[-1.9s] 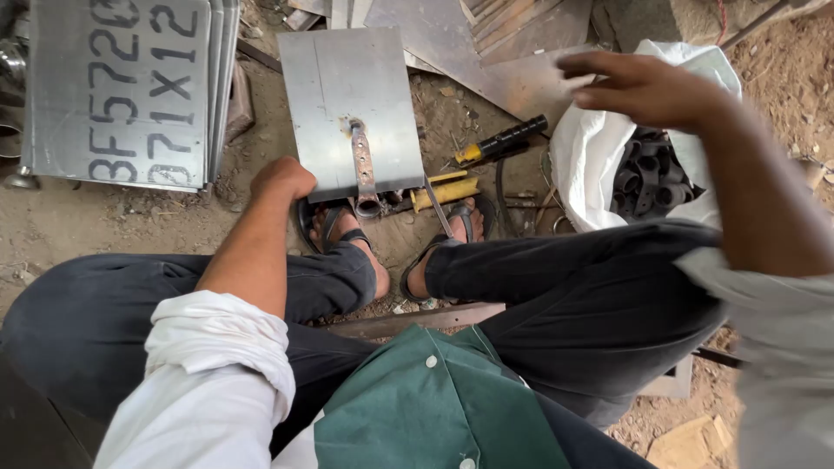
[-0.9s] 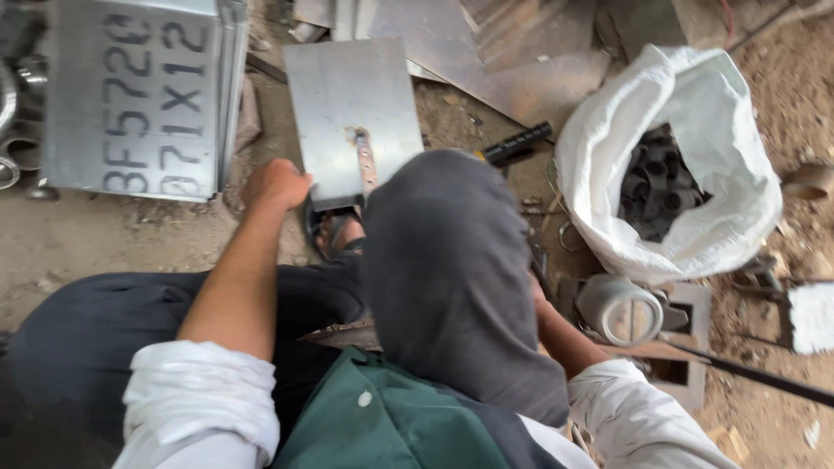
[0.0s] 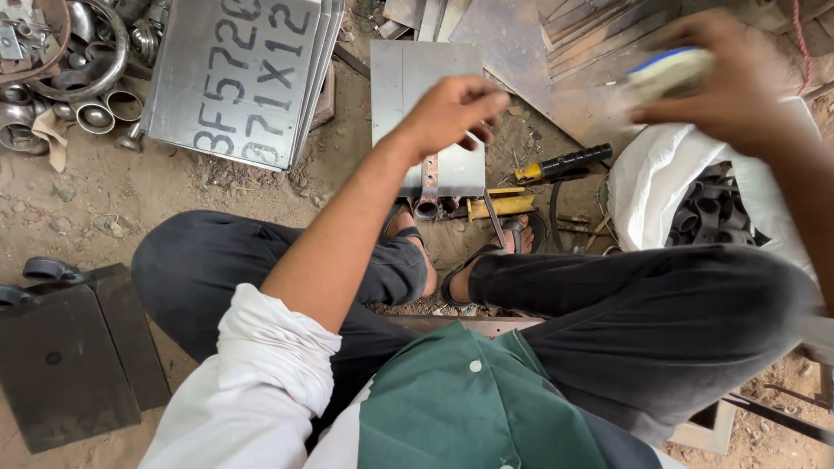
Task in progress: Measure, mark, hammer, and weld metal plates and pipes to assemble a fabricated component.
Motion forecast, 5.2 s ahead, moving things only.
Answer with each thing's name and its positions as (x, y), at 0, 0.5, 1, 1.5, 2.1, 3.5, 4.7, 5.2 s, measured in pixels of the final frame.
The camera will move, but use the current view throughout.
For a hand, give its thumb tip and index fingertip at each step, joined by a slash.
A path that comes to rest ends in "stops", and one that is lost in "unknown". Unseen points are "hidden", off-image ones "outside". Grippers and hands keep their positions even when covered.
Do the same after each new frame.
blue and white tape measure: (667, 73) (484, 158) (528, 191) (524, 187) (523, 185) (354, 184) (294, 165) (299, 168)
left hand: (502, 103)/(500, 107) (468, 147)/(469, 148) (419, 174)/(416, 171) (423, 178)/(421, 173) (422, 175)/(416, 168) (369, 168)/(363, 160) (303, 163)/(311, 158) (309, 165)/(312, 154)
right hand: (641, 113)/(659, 42) (474, 181)/(467, 135) (512, 183)/(516, 177) (510, 180)/(518, 177) (508, 179)/(517, 175) (371, 164)/(366, 167) (472, 139)/(469, 140) (472, 141)/(469, 142)

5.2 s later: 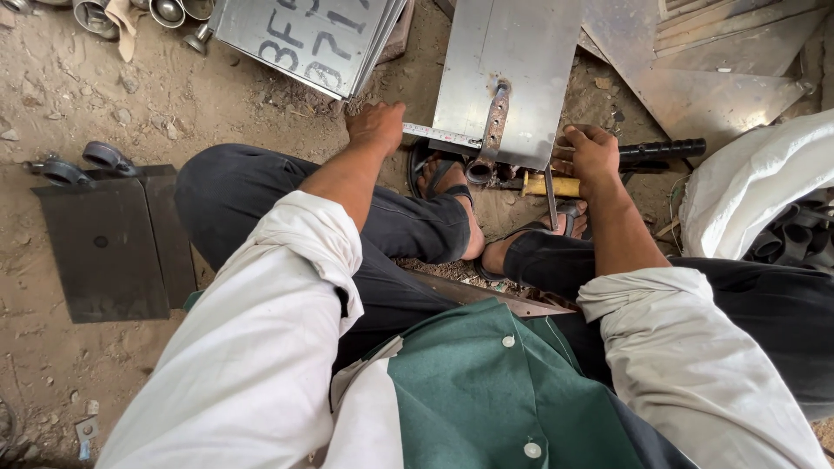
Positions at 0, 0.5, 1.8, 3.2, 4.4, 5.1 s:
steel plate with welded perforated bracket: (507, 72) (507, 72) (507, 72) (511, 88) (516, 92) (520, 92)
blue and white tape measure: (382, 128) (388, 126) (402, 136) (415, 161) stops
small metal-handled hammer: (550, 199) (550, 199) (561, 184) (504, 222) (502, 224) (513, 224)
left hand: (391, 127)/(396, 117) (396, 131)/(403, 110) (415, 134)/(415, 123) (444, 150)/(432, 132) (446, 150)/(434, 128) (447, 149)/(433, 140)
right hand: (568, 128)/(563, 129) (570, 129)/(565, 130) (554, 181)/(567, 185) (515, 241)/(518, 237) (513, 238)/(520, 233) (519, 239)/(529, 242)

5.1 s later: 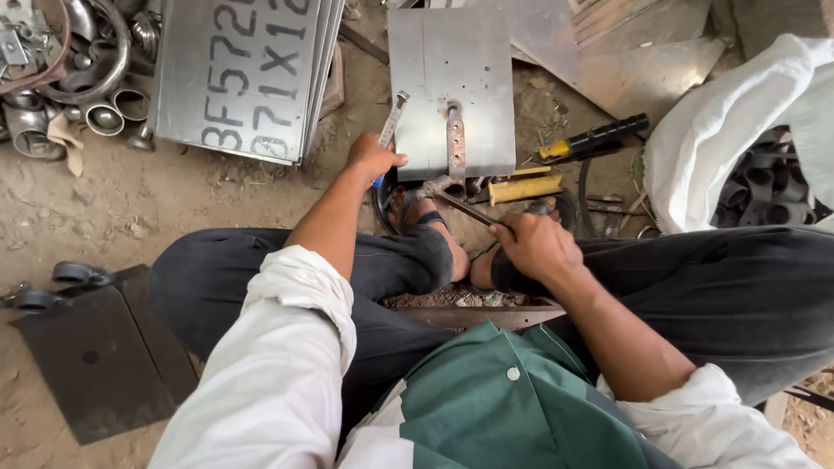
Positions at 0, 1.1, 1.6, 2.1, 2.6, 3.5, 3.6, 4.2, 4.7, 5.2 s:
steel plate with welded perforated bracket: (451, 92) (436, 106) stops
blue and white tape measure: (379, 177) (376, 184) (376, 187) (374, 187) (397, 197) (324, 201) (324, 201) (330, 196) stops
small metal-handled hammer: (478, 216) (490, 156) (485, 155) (482, 157) (489, 146) (503, 142) stops
left hand: (402, 161)/(387, 156) (391, 172)/(383, 171) (390, 168)/(387, 166) (388, 166)/(388, 166) (423, 182)/(424, 180) (340, 178)/(339, 175) (341, 178)/(340, 175) (347, 174)/(344, 175) stops
right hand: (491, 227)/(501, 227) (490, 188)/(493, 187) (487, 187)/(487, 188) (485, 188)/(484, 190) (472, 189)/(482, 177) (495, 178)/(502, 170) stops

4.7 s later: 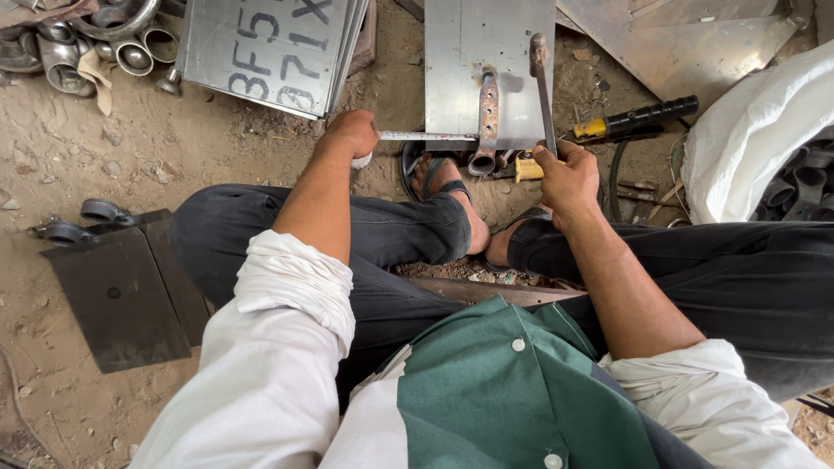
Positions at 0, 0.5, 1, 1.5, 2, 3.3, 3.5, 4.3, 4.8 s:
blue and white tape measure: (361, 156) (362, 159) (364, 158) (369, 151) (364, 164) (369, 161) (370, 159) (491, 116) (606, 118)
small metal-handled hammer: (546, 113) (546, 113) (545, 118) (529, 235) (522, 238) (515, 235) stops
left hand: (378, 136)/(374, 135) (379, 136)/(375, 137) (381, 136)/(377, 138) (379, 122)/(384, 124) (369, 147)/(372, 144) (387, 137)/(382, 138) (388, 137)/(384, 137) (475, 80)/(483, 85) (486, 134)/(485, 135)
right hand: (536, 147)/(542, 144) (539, 148)/(544, 142) (540, 151)/(549, 146) (538, 246)/(541, 234) (505, 244)/(508, 219) (535, 151)/(546, 124) (534, 152)/(545, 124) (490, 126)/(498, 86) (589, 110)/(592, 108)

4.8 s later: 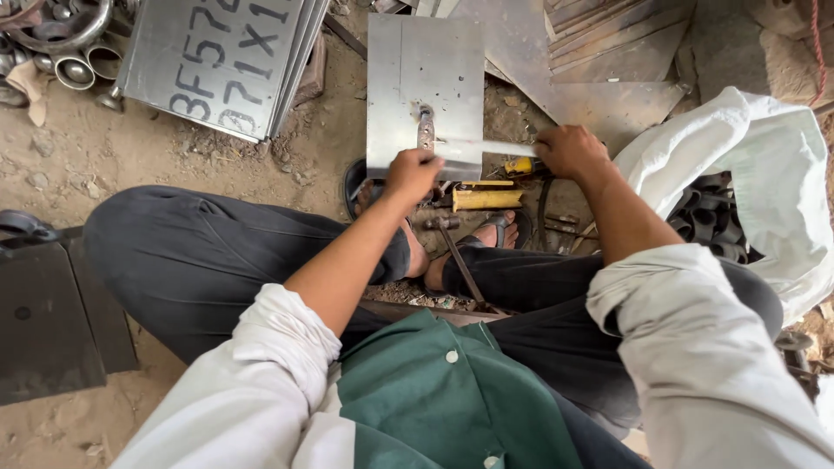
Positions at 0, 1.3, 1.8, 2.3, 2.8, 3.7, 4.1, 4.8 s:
steel plate with welded perforated bracket: (425, 96) (425, 96) (425, 96) (446, 91) (444, 113) (426, 82) (408, 74) (404, 69)
blue and white tape measure: (547, 155) (538, 174) (539, 171) (534, 188) (567, 265) stops
small metal-handled hammer: (457, 259) (457, 259) (457, 259) (457, 259) (474, 269) (520, 173) (472, 180) (469, 182)
left hand: (442, 161)/(441, 162) (438, 170)/(419, 178) (437, 170)/(418, 180) (413, 138)/(392, 134) (414, 143)/(382, 138) (430, 100)/(421, 98) (427, 99)/(421, 98) (423, 82)/(420, 88)
right hand: (533, 146)/(535, 145) (523, 169)/(522, 166) (523, 165)/(522, 163) (501, 178)/(509, 161) (461, 255)/(467, 238) (519, 175)/(513, 198) (474, 187)/(481, 200) (477, 191)/(479, 215)

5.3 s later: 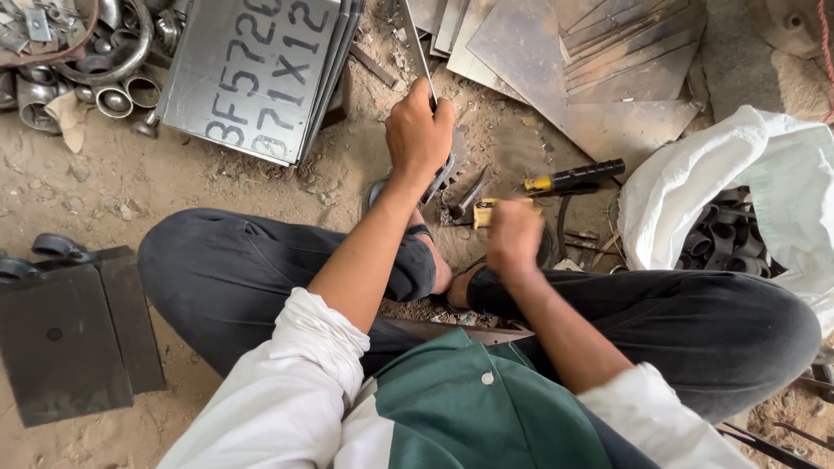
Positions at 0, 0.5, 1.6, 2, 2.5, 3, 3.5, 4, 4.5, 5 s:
steel plate with welded perforated bracket: (427, 81) (430, 77) (453, 73) (464, 79) (420, 107) (428, 136) stops
blue and white tape measure: (568, 266) (568, 266) (568, 266) (568, 266) (568, 266) (568, 266) (568, 266) (568, 266) (568, 266) (550, 269)
small metal-handled hammer: (516, 215) (480, 188) (583, 194) (485, 186) (490, 186) (508, 204) (529, 226) (566, 222) (529, 229) (536, 219)
left hand: (440, 97)/(433, 106) (439, 99)/(434, 93) (452, 101)/(449, 106) (460, 108)/(450, 113) (380, 139)/(376, 143) (367, 155)/(372, 164) (371, 162)/(372, 170) (431, 203)/(368, 161) (422, 227)/(371, 163) (464, 168)/(403, 98)
right hand: (495, 205)/(496, 223) (483, 201)/(482, 219) (549, 205)/(526, 221) (486, 202)/(488, 224) (490, 199)/(486, 219) (500, 215)/(506, 223) (521, 232)/(517, 239) (554, 229)/(545, 226) (555, 216)/(552, 217) (540, 277)/(550, 250)

